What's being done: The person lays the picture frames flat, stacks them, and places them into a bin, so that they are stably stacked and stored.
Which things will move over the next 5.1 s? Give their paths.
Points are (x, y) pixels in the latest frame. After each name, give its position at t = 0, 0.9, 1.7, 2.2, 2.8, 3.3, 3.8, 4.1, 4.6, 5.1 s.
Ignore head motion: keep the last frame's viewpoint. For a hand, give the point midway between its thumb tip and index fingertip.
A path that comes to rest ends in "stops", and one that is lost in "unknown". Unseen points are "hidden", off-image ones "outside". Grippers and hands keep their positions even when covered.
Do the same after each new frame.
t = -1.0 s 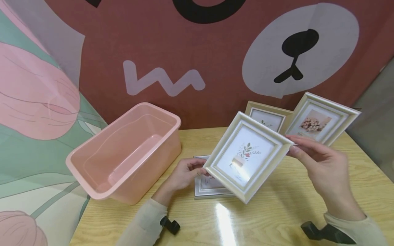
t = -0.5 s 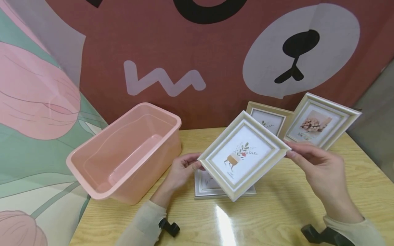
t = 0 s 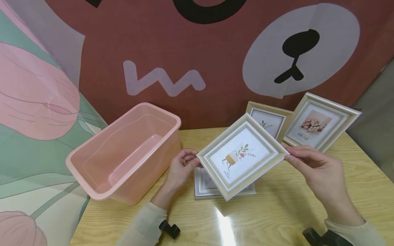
cream picture frame with plant print: (242, 156) (234, 157) (229, 160) (227, 162) (224, 166) (222, 169) stops
left hand: (200, 158) (194, 151) (194, 150) (194, 150) (194, 151) (195, 153) stops
right hand: (290, 155) (280, 167) (272, 176) (268, 181) (261, 188) (257, 190) (256, 190) (256, 192) (256, 191) (259, 186)

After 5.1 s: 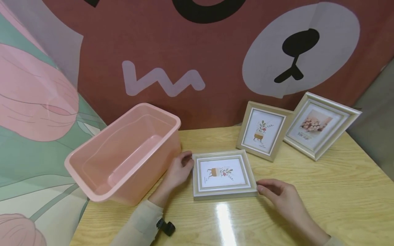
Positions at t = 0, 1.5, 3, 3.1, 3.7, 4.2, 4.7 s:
left hand: (194, 157) (198, 148) (211, 142) (212, 142) (218, 141) (221, 140) (225, 141)
right hand: (259, 186) (275, 154) (286, 138) (287, 137) (293, 134) (293, 132) (291, 127)

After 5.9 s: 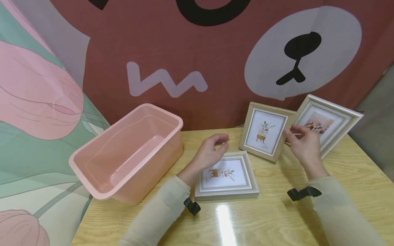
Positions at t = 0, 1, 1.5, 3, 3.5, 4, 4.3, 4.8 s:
tan wooden picture frame with plant print: (266, 131) (274, 123) (271, 125) (254, 134) (248, 137) stops
left hand: (230, 140) (230, 138) (231, 137) (231, 133) (228, 138) (225, 140) (225, 144) (220, 161)
right hand: (289, 128) (301, 119) (300, 119) (283, 126) (276, 128) stops

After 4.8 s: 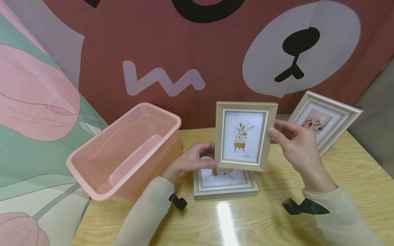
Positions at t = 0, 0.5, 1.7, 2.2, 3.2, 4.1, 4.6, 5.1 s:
tan wooden picture frame with plant print: (244, 135) (244, 136) (237, 142) (233, 144) (228, 149) (226, 156) (224, 162) (223, 166)
left hand: (219, 160) (218, 163) (202, 155) (197, 152) (191, 146) (194, 145) (195, 149) (195, 153)
right hand: (271, 126) (271, 127) (275, 129) (271, 138) (267, 156) (261, 172) (258, 181) (257, 185)

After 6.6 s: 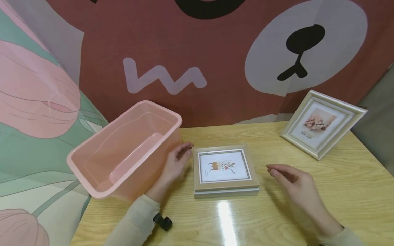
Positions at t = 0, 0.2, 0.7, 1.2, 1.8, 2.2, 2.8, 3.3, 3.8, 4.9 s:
left hand: (193, 148) (193, 147) (197, 142) (204, 139) (211, 137) (214, 136) (219, 136) (222, 136) (220, 137) (217, 136)
right hand: (271, 170) (277, 164) (296, 151) (315, 141) (333, 134) (342, 131) (355, 131) (351, 128) (344, 129) (353, 127)

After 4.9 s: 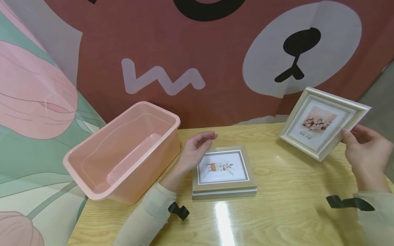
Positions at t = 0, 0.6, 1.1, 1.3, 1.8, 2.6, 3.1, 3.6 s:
cream picture frame with rose photo: (319, 122) (313, 121) (305, 121) (299, 122) (285, 122) (264, 125) (252, 128) (241, 131)
right hand: (348, 129) (344, 122) (338, 120) (333, 120) (317, 119) (294, 119) (280, 122) (270, 124)

